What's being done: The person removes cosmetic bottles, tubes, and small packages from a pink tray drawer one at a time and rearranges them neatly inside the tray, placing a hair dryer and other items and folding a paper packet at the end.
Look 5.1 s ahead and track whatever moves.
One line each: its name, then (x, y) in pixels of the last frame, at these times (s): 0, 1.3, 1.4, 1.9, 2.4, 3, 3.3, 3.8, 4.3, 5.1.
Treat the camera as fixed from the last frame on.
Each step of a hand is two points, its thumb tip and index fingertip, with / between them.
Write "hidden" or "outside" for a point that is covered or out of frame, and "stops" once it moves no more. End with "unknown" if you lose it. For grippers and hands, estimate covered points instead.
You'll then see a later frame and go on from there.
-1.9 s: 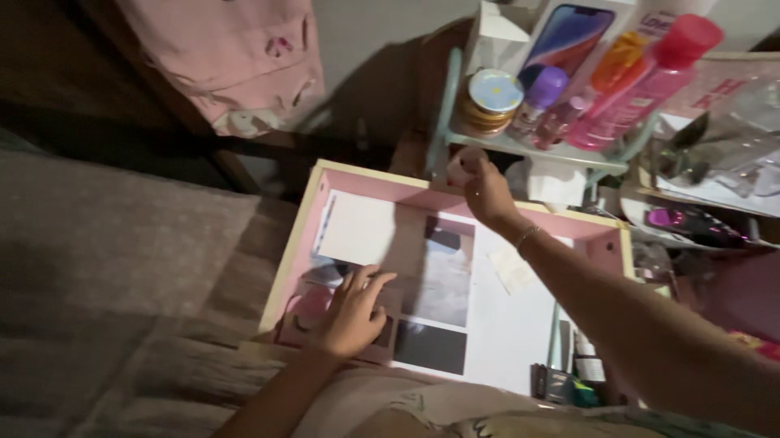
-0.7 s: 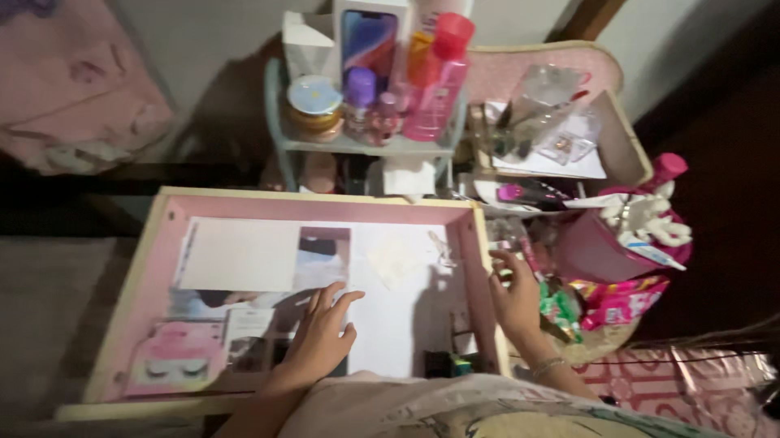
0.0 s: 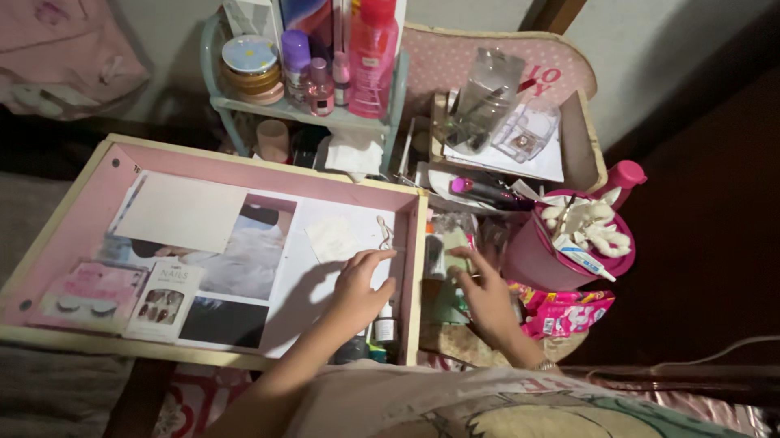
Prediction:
light green cosmetic box: (456, 252) (382, 265) (389, 265) (410, 257) (402, 257) (426, 247) (457, 260) (551, 74) (515, 51) (498, 52)
brown cosmetic box: hidden (468, 253) (474, 260) (435, 243) (447, 252) (449, 258) (456, 279) (551, 105) (531, 67) (516, 59)
left hand: (391, 282)/(394, 254) (379, 247)/(370, 229) (389, 243)/(383, 229) (432, 240)/(418, 226) (429, 246)/(403, 217) (452, 265)/(393, 186) (473, 297)/(416, 191) (435, 245)/(357, 169) (433, 276)/(377, 211) (429, 270)/(380, 209)
right hand: (452, 276)/(451, 257) (482, 243)/(481, 231) (481, 254)/(478, 244) (473, 265)/(473, 245) (450, 286)/(455, 229) (469, 266)/(463, 227) (460, 273)/(449, 253) (550, 91)/(561, 74) (516, 66)/(534, 39) (494, 68)/(512, 43)

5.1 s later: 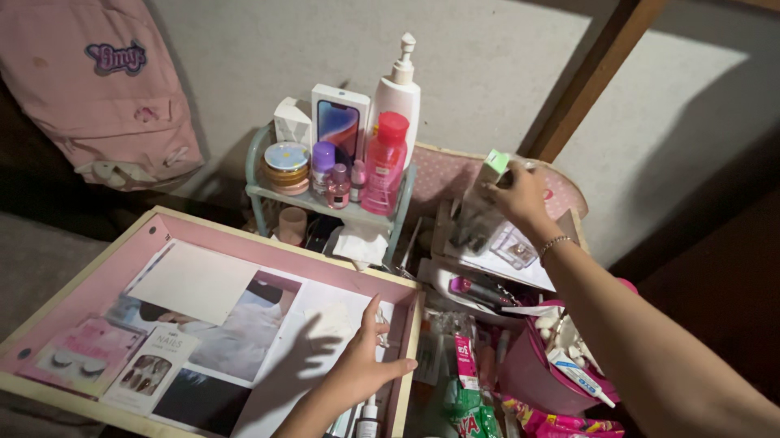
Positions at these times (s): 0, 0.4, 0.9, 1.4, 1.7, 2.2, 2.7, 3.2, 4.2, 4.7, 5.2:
green printed sachet: (470, 415) (470, 415) (470, 415) (470, 415) (449, 397) (460, 401) (450, 391) (443, 401) (419, 384) stops
green aloe tube: hidden hidden hidden (415, 370) (415, 370) (415, 370) (415, 370) (415, 370) (415, 370) (416, 340) (415, 282)
left hand: (412, 365)/(373, 298) (411, 371)/(374, 305) (404, 361)/(371, 299) (378, 386)/(367, 330) (364, 397)/(356, 344) (344, 393)/(339, 342) (348, 386)/(340, 339) (346, 392)/(338, 345) (345, 393)/(338, 346) (341, 389)/(334, 343) (354, 385)/(347, 339)
right hand: (484, 186)/(500, 168) (494, 192)/(504, 180) (477, 228)/(499, 202) (466, 409)/(469, 373) (454, 409)/(458, 378) (419, 367)/(437, 353) (453, 378)/(476, 356) (446, 427)/(475, 393) (453, 363)/(452, 372) (439, 354)/(447, 366) (432, 338)/(440, 336)

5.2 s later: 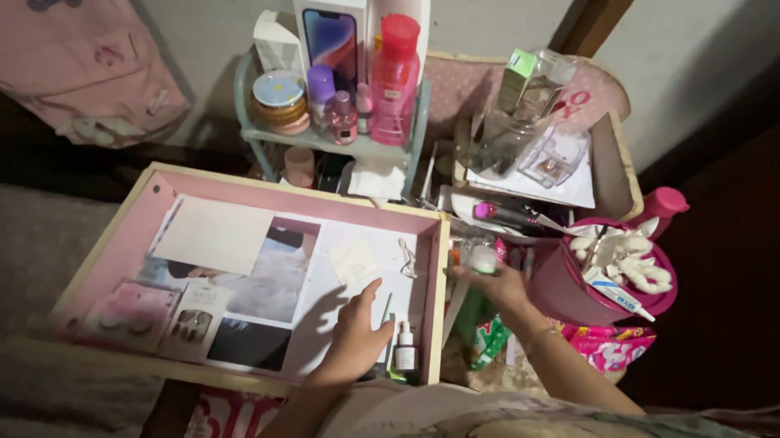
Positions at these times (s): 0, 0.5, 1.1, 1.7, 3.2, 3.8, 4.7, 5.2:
green printed sachet: (490, 341) (490, 341) (490, 341) (490, 341) (490, 341) (490, 341) (483, 272) (529, 211)
green aloe tube: (480, 270) (502, 308) (431, 364) (215, 289) (209, 307) (207, 301) (238, 313) (238, 313)
translucent flat plastic packet: (456, 304) (456, 304) (456, 304) (456, 304) (456, 304) (456, 304) (456, 304) (448, 260)
left hand: (391, 325)/(377, 282) (413, 313)/(408, 286) (419, 315)/(420, 297) (267, 302)/(267, 289) (195, 338)/(199, 293) (192, 357)/(209, 342) (310, 349)/(311, 335) (309, 344)/(315, 334)
right hand: (463, 272)/(470, 267) (480, 283)/(498, 254) (440, 338)/(442, 304) (325, 327)/(339, 292) (243, 310)/(246, 313) (246, 328)/(256, 312) (458, 325)/(463, 301) (448, 319)/(455, 316)

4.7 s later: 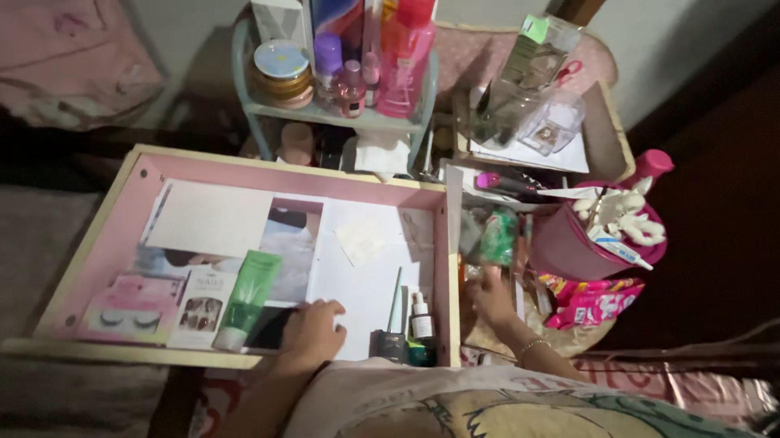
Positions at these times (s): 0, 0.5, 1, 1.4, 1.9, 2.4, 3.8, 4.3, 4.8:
green printed sachet: (498, 237) (525, 184) stops
translucent flat plastic packet: (455, 209) (458, 224) (466, 227) (468, 245) stops
orange tube with yellow label: (461, 274) (461, 274) (495, 272) (534, 270) (465, 261) (439, 265) (447, 231) (465, 214) (454, 216)
slim pale pink lip gloss: hidden (556, 247) (556, 247) (556, 247) (556, 247) (556, 247) (563, 260) (566, 212) (532, 245)
left hand: (338, 323)/(336, 310) (337, 318)/(341, 309) (341, 315)/(347, 304) (397, 291)/(408, 270) (479, 276)/(475, 271) (452, 280)/(449, 270) (462, 244)/(452, 225) (478, 225)/(470, 201) (488, 233)/(467, 209)
right hand: (472, 290)/(474, 268) (460, 286)/(465, 283) (483, 267)/(480, 267) (557, 255)/(550, 252) (529, 256)/(519, 244) (500, 314)/(488, 288) (547, 255)/(550, 247) (546, 235)/(530, 227) (521, 233)/(508, 230)

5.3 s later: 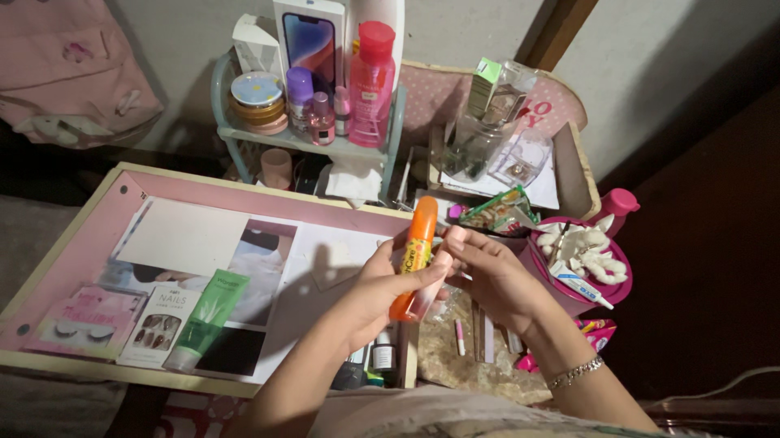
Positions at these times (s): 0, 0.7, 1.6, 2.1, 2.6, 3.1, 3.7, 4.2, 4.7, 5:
green aloe tube: (208, 319) (208, 319) (211, 297) (207, 308) (203, 307) (206, 308) (209, 294) (208, 313) stops
orange tube with yellow label: (414, 258) (410, 267) (252, 307) (229, 330) stops
slim pale pink lip gloss: (430, 285) (459, 284) (254, 292) (227, 317) (230, 320) (233, 334) (244, 337) stops
square lip tint with peach cap: (486, 284) (486, 284) (486, 284) hidden hidden hidden hidden hidden (473, 324) (477, 320)
left hand: (439, 271)/(422, 233) (419, 278)/(409, 259) (176, 346)/(203, 321) (156, 349)/(171, 318) (147, 351)/(166, 318) (153, 351)/(167, 321) (154, 344)/(196, 324) (230, 344)/(263, 332) (314, 348)/(329, 328) (308, 342)/(320, 323)
right hand: (453, 239)/(440, 241) (460, 245)/(453, 243) (231, 291)/(257, 285) (206, 321)/(226, 315) (204, 322)/(227, 312) (217, 313)/(238, 310) (234, 322)/(250, 310) (424, 316)/(428, 305) (478, 305)/(484, 309) (483, 302)/(490, 312)

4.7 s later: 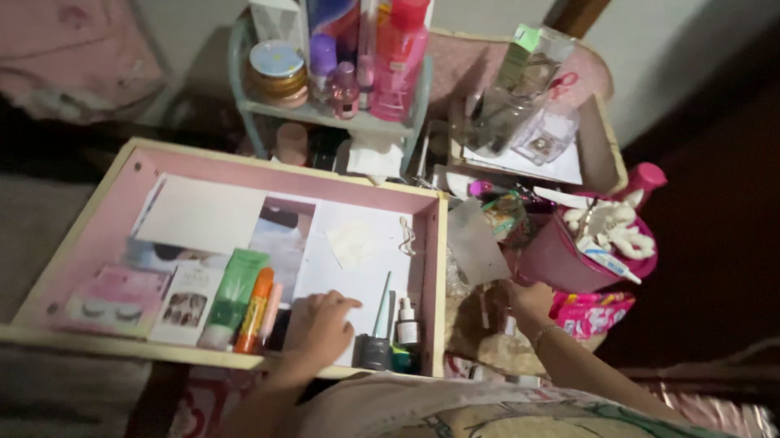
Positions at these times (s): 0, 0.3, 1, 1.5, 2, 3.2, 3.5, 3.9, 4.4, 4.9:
square lip tint with peach cap: (494, 298) (506, 296) (484, 270) (461, 282) (458, 282) (281, 224) (241, 214) (202, 216) (155, 211) (151, 211)
white and light blue tube: hidden hidden hidden (511, 265) (499, 262) (368, 241) (329, 242) (316, 246) (285, 241) (279, 240)
left hand: (346, 325)/(360, 305) (342, 319)/(352, 300) (487, 279)/(482, 282) (461, 292)/(457, 296) (457, 299)/(450, 298) (324, 229)/(318, 229) (291, 226)/(289, 221) (266, 233)/(264, 230) (233, 224)/(231, 229) (227, 225)/(230, 226)
right hand: (503, 280)/(507, 284) (507, 277)/(514, 286) (501, 302)/(490, 305) (509, 273)/(502, 266) (497, 275)/(489, 267) (414, 256)/(407, 264) (378, 241)/(351, 248) (299, 236)/(297, 228) (264, 229)/(264, 225) (269, 227)/(261, 227)

